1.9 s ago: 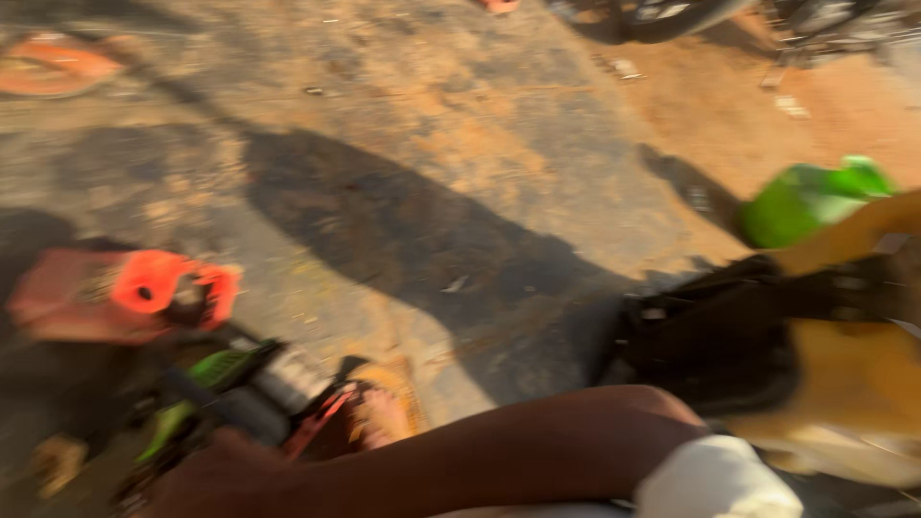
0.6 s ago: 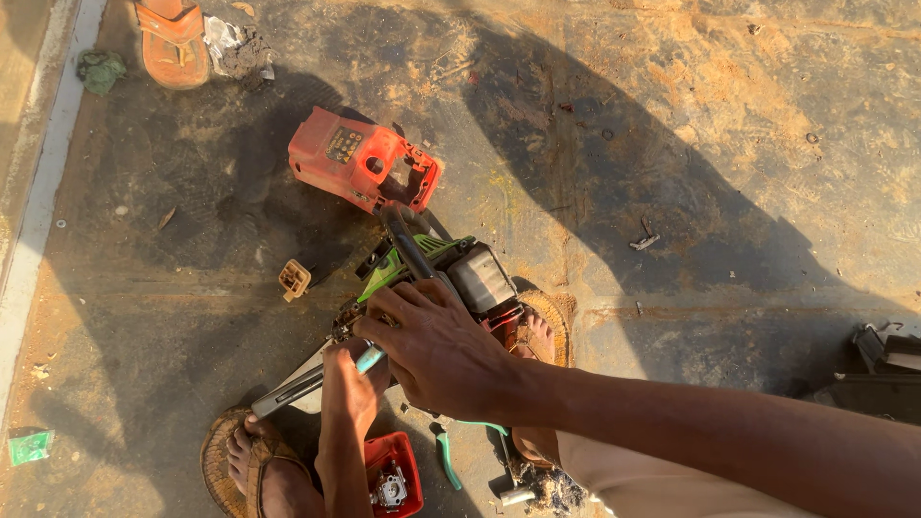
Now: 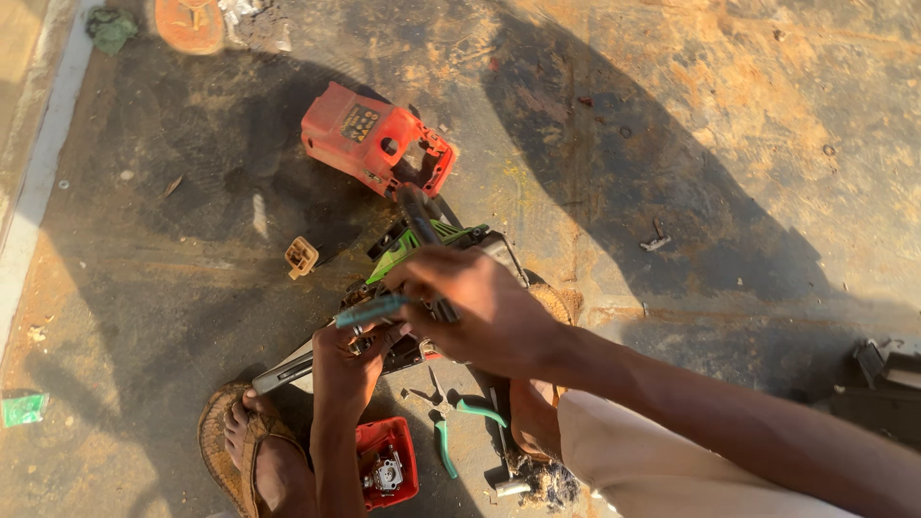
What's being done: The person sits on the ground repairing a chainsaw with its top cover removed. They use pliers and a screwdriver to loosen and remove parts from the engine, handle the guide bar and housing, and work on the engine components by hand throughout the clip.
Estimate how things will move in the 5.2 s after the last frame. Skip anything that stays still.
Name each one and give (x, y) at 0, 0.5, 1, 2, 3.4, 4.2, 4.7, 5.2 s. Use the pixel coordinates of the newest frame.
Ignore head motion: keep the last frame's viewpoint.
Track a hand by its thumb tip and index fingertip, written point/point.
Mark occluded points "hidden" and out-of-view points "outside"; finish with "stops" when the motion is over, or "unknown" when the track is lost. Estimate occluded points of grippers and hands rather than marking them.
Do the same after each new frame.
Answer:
green and black chainsaw body: (417, 295) (405, 296) (404, 303) (402, 303) (412, 302) (414, 302) (409, 302) (399, 302)
teal T-handle screwdriver: (370, 312) (419, 294) (454, 364) (484, 374) (481, 380) (477, 383) (405, 275) (400, 285)
left hand: (398, 328)/(399, 311) (451, 333)/(456, 319) (400, 319)/(403, 304) (395, 315)/(395, 303) (400, 318)/(405, 310) (394, 318)/(396, 306) (433, 332)/(389, 281) (390, 321)/(369, 289)
right hand: (410, 311)/(395, 292) (422, 333)/(397, 309) (504, 381)/(446, 362) (509, 391)/(469, 378) (497, 394)/(463, 386) (483, 394)/(451, 386) (413, 296)/(386, 264) (410, 299)/(387, 276)

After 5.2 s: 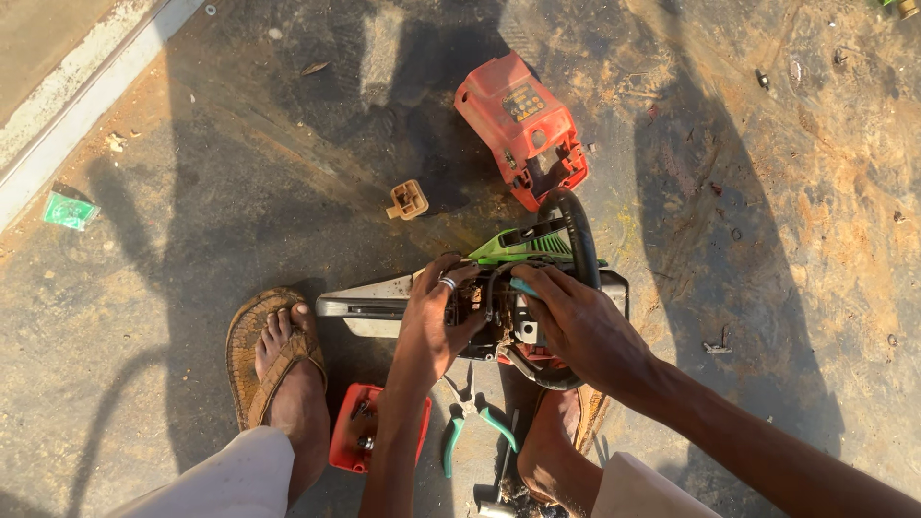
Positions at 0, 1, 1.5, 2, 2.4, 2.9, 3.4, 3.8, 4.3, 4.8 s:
left hand: (481, 312)/(477, 272) (462, 292)/(465, 259) (465, 359)/(462, 246) (466, 326)/(476, 250) (478, 330)/(476, 242) (490, 329)/(472, 244) (455, 359)/(477, 246) (492, 327)/(485, 250) (501, 290)/(504, 289) (500, 288)/(515, 278)
right hand: (529, 306)/(515, 274) (509, 296)/(519, 270) (507, 285)/(517, 265) (503, 268)/(507, 258) (503, 280)/(500, 253) (476, 285)/(452, 271) (530, 300)/(515, 295) (534, 304)/(532, 252) (520, 307)/(511, 263) (528, 291)/(525, 262)

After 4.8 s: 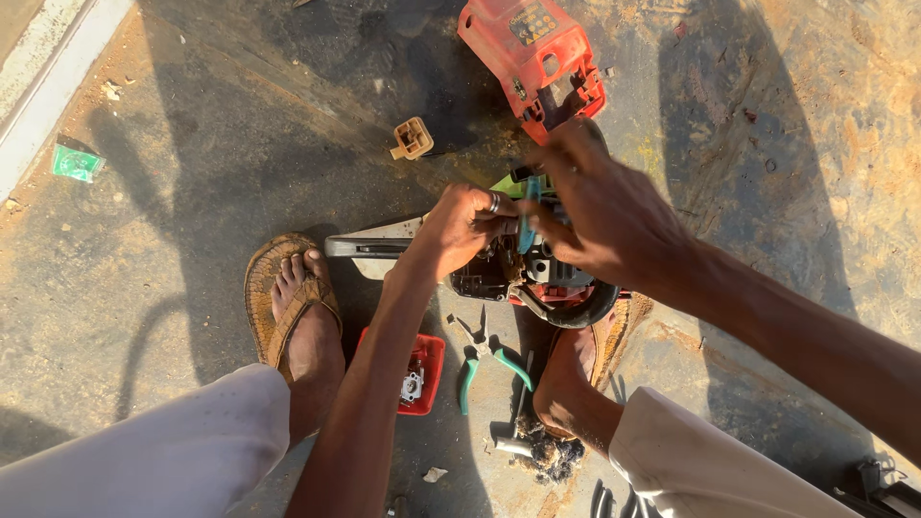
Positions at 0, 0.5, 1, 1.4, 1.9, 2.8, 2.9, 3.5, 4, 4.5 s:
teal T-handle screwdriver: (528, 213) (532, 207) (539, 208) (536, 218) (533, 218) (539, 236) (534, 217) (542, 211) stops
left hand: (512, 226)/(527, 215) (513, 227)/(522, 221) (509, 231)/(527, 221) (512, 229)/(525, 219) (518, 218)/(527, 220) (520, 222)/(533, 221) (511, 204)/(528, 211) (510, 225)/(522, 227) (500, 209)/(514, 214) (506, 205)/(522, 212)
right hand: (539, 225)/(536, 194) (545, 221)/(549, 195) (555, 240)/(550, 225) (531, 212)/(561, 209) (539, 219)/(579, 191) (530, 222)/(535, 196) (543, 218)/(584, 195) (551, 244)/(562, 240) (534, 238)/(577, 247) (538, 230)/(542, 218)

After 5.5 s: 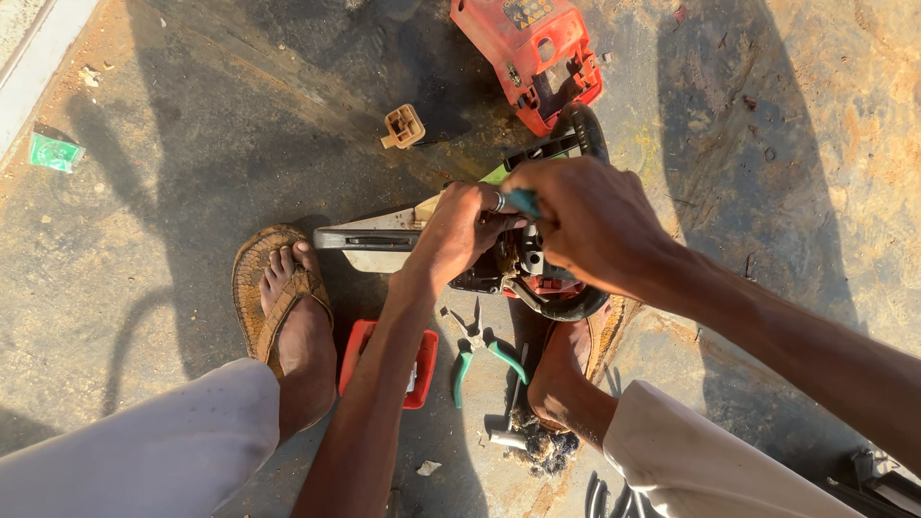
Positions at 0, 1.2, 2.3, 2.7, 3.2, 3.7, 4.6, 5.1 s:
teal T-handle screwdriver: (522, 203) (540, 232) (519, 185) (529, 188) (531, 189) (514, 224) stops
left hand: (502, 203)/(521, 216) (505, 198)/(524, 208) (489, 195)/(516, 211) (498, 196)/(518, 209) (494, 197)/(518, 209) (479, 193)/(498, 194) (492, 195)/(513, 208) (499, 196)/(521, 213)
right hand: (542, 222)/(524, 211) (547, 220)/(513, 219) (537, 205)/(538, 182) (536, 209)/(544, 196) (551, 211)/(523, 203) (542, 224)/(518, 208) (554, 232)/(514, 215) (556, 223)/(514, 201)

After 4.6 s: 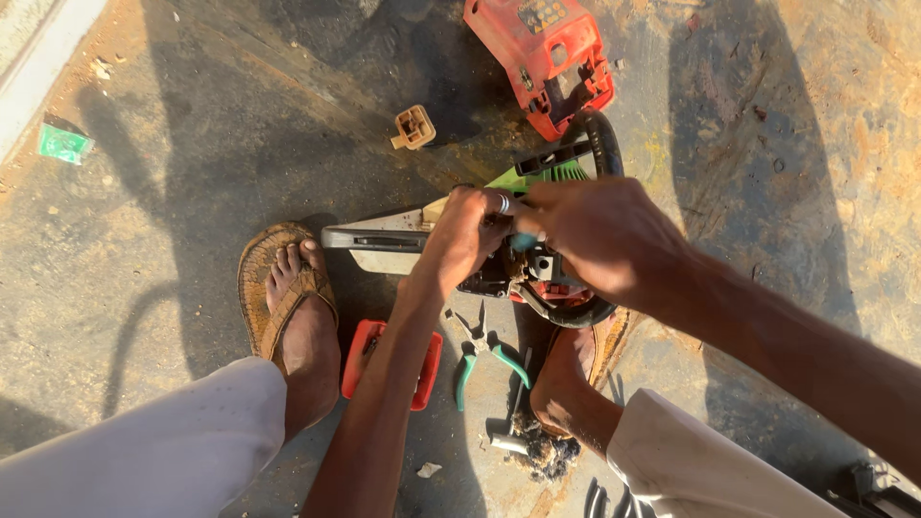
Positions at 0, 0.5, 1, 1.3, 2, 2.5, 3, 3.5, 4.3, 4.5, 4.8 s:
teal T-handle screwdriver: (524, 235) (525, 233) (541, 236) (546, 191) (545, 204) stops
left hand: (502, 199)/(522, 213) (509, 201)/(531, 218) (506, 197)/(523, 208) (513, 211)/(529, 220) (513, 198)/(533, 211) (505, 201)/(522, 207) (513, 217)/(528, 212) (496, 189)/(519, 207) (491, 229)/(495, 218) (495, 219)/(492, 221) (498, 228)/(492, 229)
right hand: (564, 239)/(524, 220) (567, 230)/(525, 207) (561, 223)/(509, 218) (546, 223)/(563, 193) (560, 217)/(534, 215) (575, 187)/(553, 200) (574, 210)/(541, 217) (550, 187)/(551, 180) (536, 213)/(515, 183) stops

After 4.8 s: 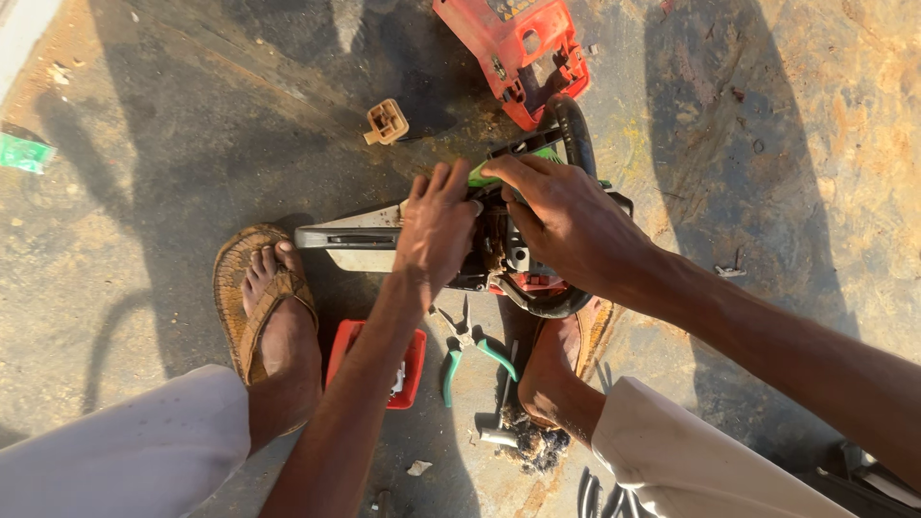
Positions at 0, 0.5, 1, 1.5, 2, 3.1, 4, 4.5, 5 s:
teal T-handle screwdriver: (511, 193) (536, 141) (626, 2) (608, 84) (597, 98) hidden hidden hidden hidden
left hand: (476, 221)/(471, 221) (498, 218)/(494, 201) (434, 196)/(438, 210) (396, 347)/(391, 339) (509, 268)/(493, 226) (499, 280)/(490, 189) (508, 269)/(492, 199) (502, 274)/(490, 206) (502, 275)/(492, 205)
right hand: (505, 203)/(483, 171) (530, 126)/(514, 101) outside (657, 132)/(618, 81) (650, 141)/(610, 93) (616, 161)/(589, 139) (555, 197)/(588, 169) stops

